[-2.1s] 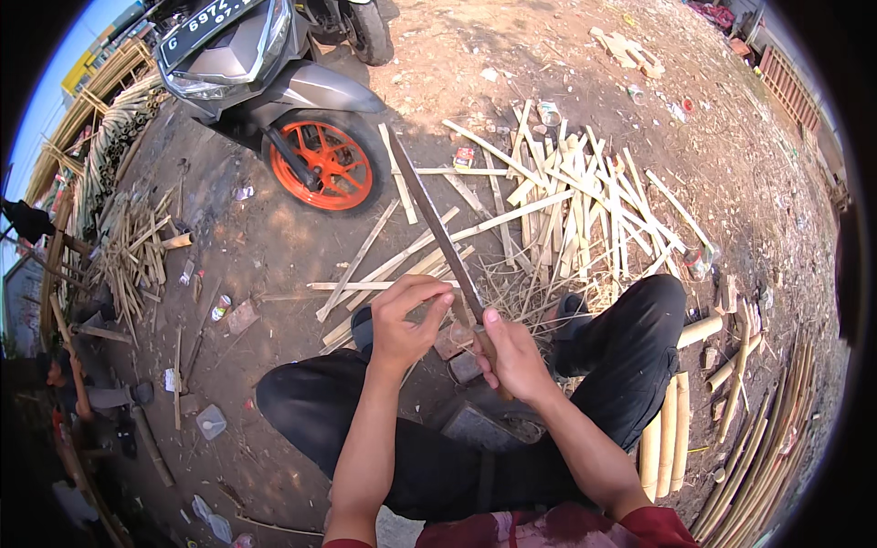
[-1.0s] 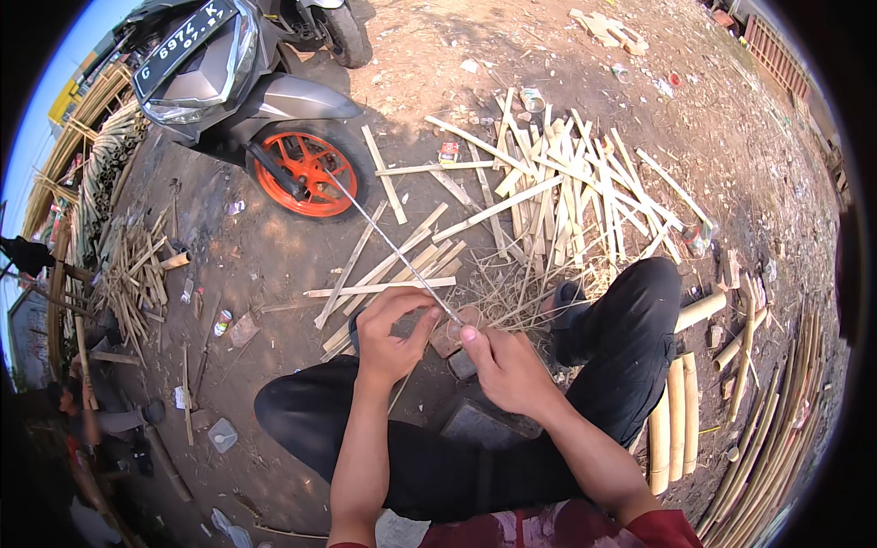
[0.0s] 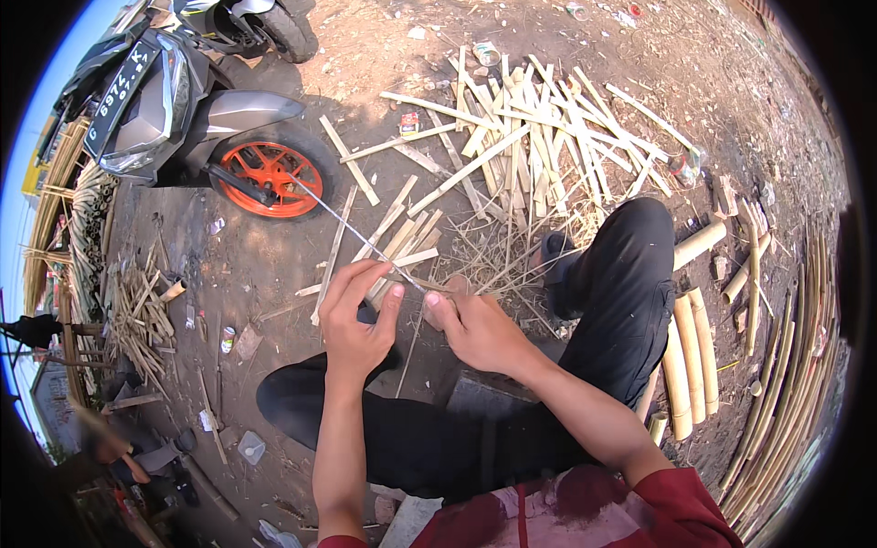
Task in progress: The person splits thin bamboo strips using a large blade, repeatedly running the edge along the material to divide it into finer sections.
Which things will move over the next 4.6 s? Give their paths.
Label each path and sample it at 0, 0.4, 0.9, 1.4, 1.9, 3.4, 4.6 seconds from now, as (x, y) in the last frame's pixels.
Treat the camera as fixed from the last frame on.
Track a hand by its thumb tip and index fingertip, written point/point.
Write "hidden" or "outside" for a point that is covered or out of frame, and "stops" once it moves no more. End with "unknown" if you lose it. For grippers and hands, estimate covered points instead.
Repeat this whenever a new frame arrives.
large machete blade: (375, 249) (429, 275) (446, 299) (373, 287) (449, 296) (442, 302) (412, 305)
flat bamboo strip: (408, 282) (420, 282) (401, 287) (406, 292) (397, 293) (376, 294) (377, 303)
left hand: (379, 284)/(372, 265) (384, 276)/(388, 272) (370, 292)/(360, 290) (353, 311)/(348, 305) (349, 307)/(346, 300) (316, 298)/(307, 292) (272, 295)/(286, 307)
right hand: (432, 297)/(455, 328) (459, 299)/(472, 323) (461, 316)/(476, 345) (418, 328)/(438, 355) (463, 322)/(480, 348) (476, 324)/(492, 357) (447, 333)/(464, 356)

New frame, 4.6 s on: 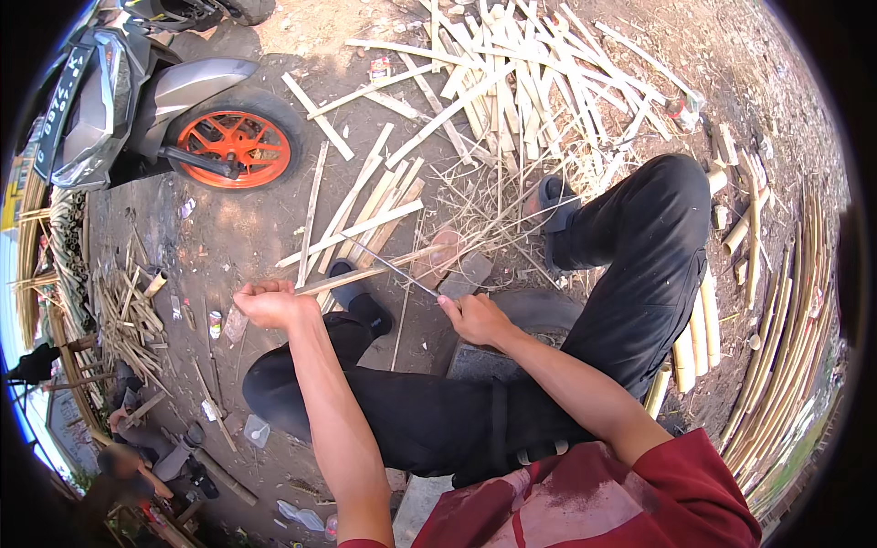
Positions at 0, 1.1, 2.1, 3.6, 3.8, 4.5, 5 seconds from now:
large machete blade: (397, 270) (454, 265) (392, 261) (363, 186) (366, 172) (374, 222) (358, 220)
flat bamboo strip: (358, 275) (358, 271) (346, 270) (398, 264) (400, 259) (385, 258) (386, 256)
left hand: (242, 287)/(259, 297) (242, 279)/(257, 291) (266, 262)/(283, 268) (391, 263)/(385, 248) (391, 262)/(383, 245) (360, 264)/(354, 254) (352, 266)/(344, 258)
right hand: (440, 298)/(460, 320) (471, 285)/(487, 304) (418, 287)/(434, 314) (431, 253)/(425, 307) (438, 246)/(431, 304) (428, 263)/(442, 310) (419, 269)/(431, 305)

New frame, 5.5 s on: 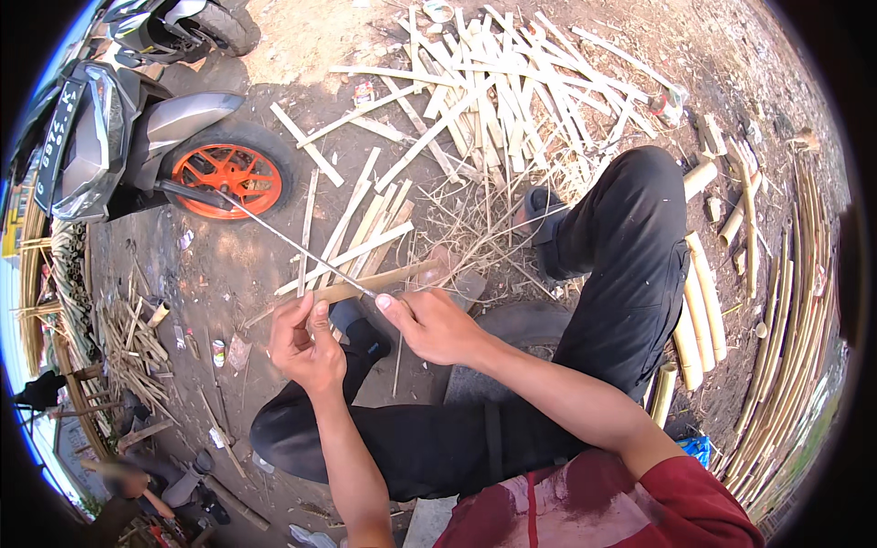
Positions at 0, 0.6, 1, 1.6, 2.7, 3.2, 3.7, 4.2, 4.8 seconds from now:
large machete blade: (315, 258) (391, 269) (369, 278) (409, 273) (446, 281) (352, 283) (344, 288) (353, 266) (310, 261)
flat bamboo strip: (370, 282) (353, 287) (352, 285) (341, 291) (337, 293) (365, 298) (372, 286) (379, 277) (381, 282)
left hand: (319, 302)/(309, 295) (298, 313)/(289, 309) (291, 306)/(283, 303) (283, 313)/(273, 307) (261, 316)/(246, 309) (332, 321)/(313, 310) (335, 306)/(326, 293) (342, 293)/(334, 282) (352, 299)/(341, 290)
right hand: (385, 296)/(411, 321) (429, 299)/(448, 326) (410, 303)/(435, 330) (440, 293)/(460, 320) (470, 294)/(492, 329) (395, 312)/(422, 348) (389, 315)/(406, 360) (400, 290)/(416, 346) (382, 316)/(417, 342)

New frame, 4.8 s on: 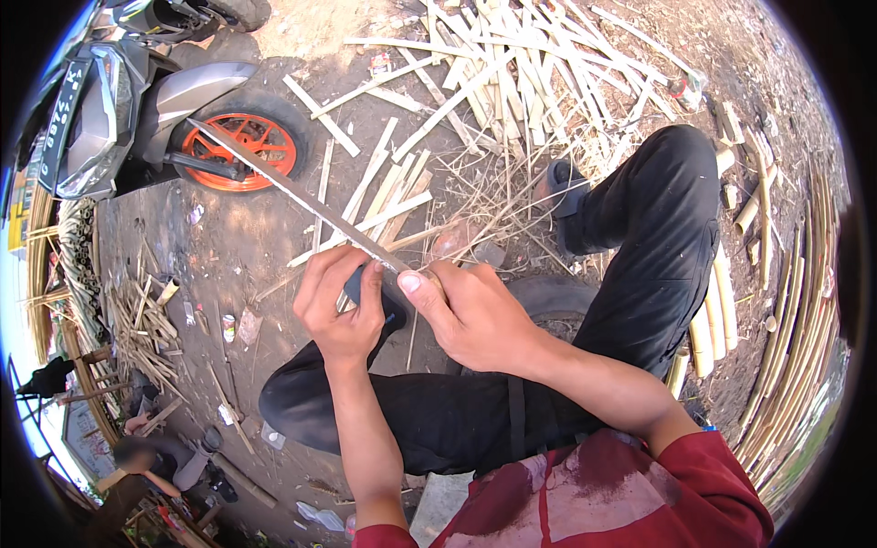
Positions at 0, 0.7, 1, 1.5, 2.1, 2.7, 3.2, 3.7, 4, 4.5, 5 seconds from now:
large machete blade: (333, 219) (371, 206) (378, 207) (465, 236) (464, 235) (367, 191) (325, 219) (386, 222) (403, 228) (470, 241) (465, 240)
flat bamboo strip: (407, 242) (437, 233) (433, 239) (402, 223) (387, 221) (402, 234) (405, 241) (400, 236) (388, 233) (373, 236) (368, 239)
left hand: (375, 261)/(365, 250) (337, 244)/(310, 188) (402, 252)/(400, 242) (351, 225)/(344, 217) (319, 226)/(310, 218) (349, 251)/(337, 238) (357, 262)/(350, 255) (339, 259)/(329, 251) (316, 257)/(305, 250) (294, 257)/(286, 253) (291, 256)/(281, 251)
right hand: (409, 276)/(443, 306) (436, 259)/(467, 289) (452, 254)/(480, 284) (494, 258)/(509, 286) (493, 256)/(510, 293) (423, 241)/(436, 286) (412, 269)/(439, 301) (435, 259)/(454, 292) (448, 255)/(460, 273) (492, 268)/(506, 285) (493, 261)/(510, 288)

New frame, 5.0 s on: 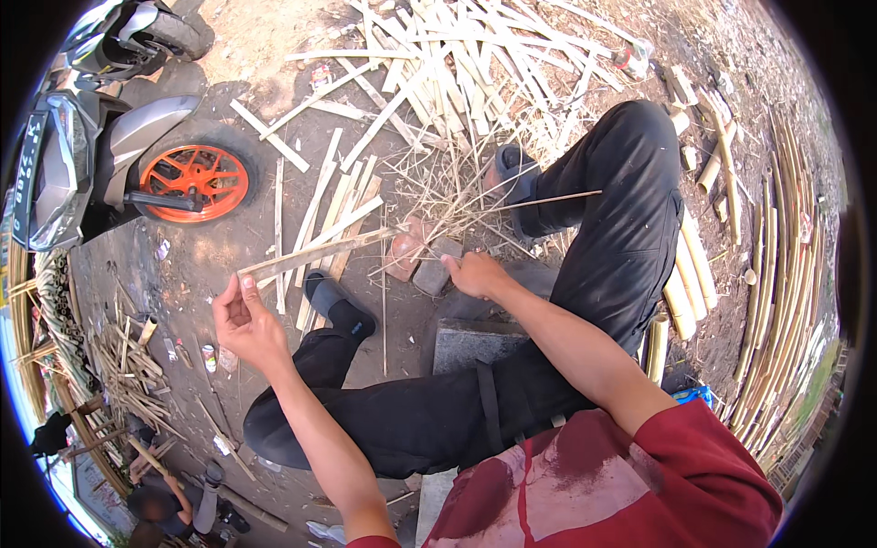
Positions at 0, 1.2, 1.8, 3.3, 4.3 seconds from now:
large machete blade: (418, 240) (329, 231) (386, 243) (497, 112) (388, 138)
flat bamboo strip: (317, 252) (336, 262) (332, 262) (349, 240) (370, 239)
left hand: (246, 279)/(237, 276) (303, 283)/(288, 273) (289, 281)/(281, 274) (243, 334)/(246, 326) (349, 253)/(343, 240)
right hand: (448, 256)/(470, 280) (385, 273)/(405, 304) (418, 260)/(439, 290) (443, 169)/(460, 175) (389, 249)/(394, 236)

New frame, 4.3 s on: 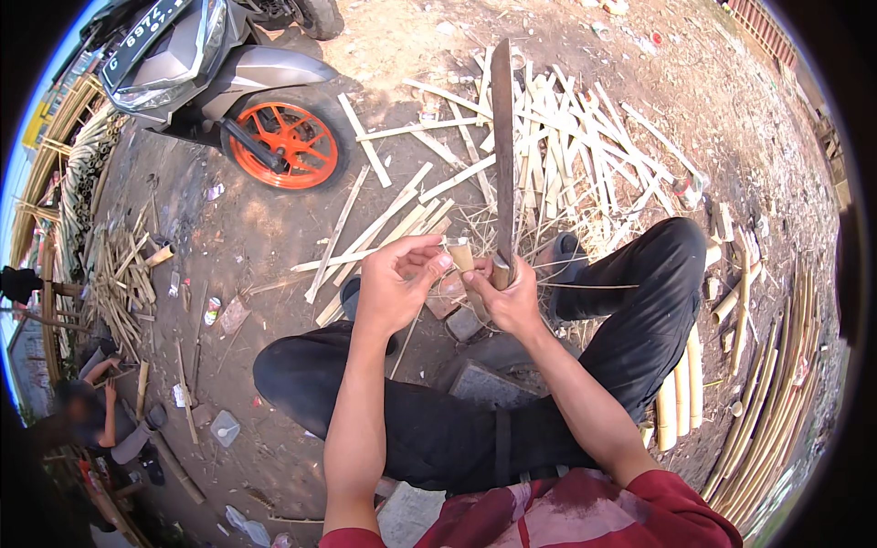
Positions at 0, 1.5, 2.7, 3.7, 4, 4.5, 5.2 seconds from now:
large machete blade: (504, 185) (452, 256) (410, 288) (467, 292) (445, 289) (447, 302) (460, 299)
flat bamboo strip: (462, 258) (457, 272) (395, 281) (396, 278) (387, 280) (397, 285) (388, 283)
left hand: (447, 259)/(442, 247) (431, 287)/(440, 281) (292, 279)/(300, 300) (300, 263)/(305, 282) (297, 270)/(302, 288) (290, 276)/(296, 288) (288, 272)/(294, 286)
right hand: (470, 273)/(477, 264) (484, 296)/(486, 330) (440, 314)/(458, 343) (481, 312)/(491, 336) (471, 316)/(482, 339) (485, 316)/(495, 335) (482, 322)/(493, 344)

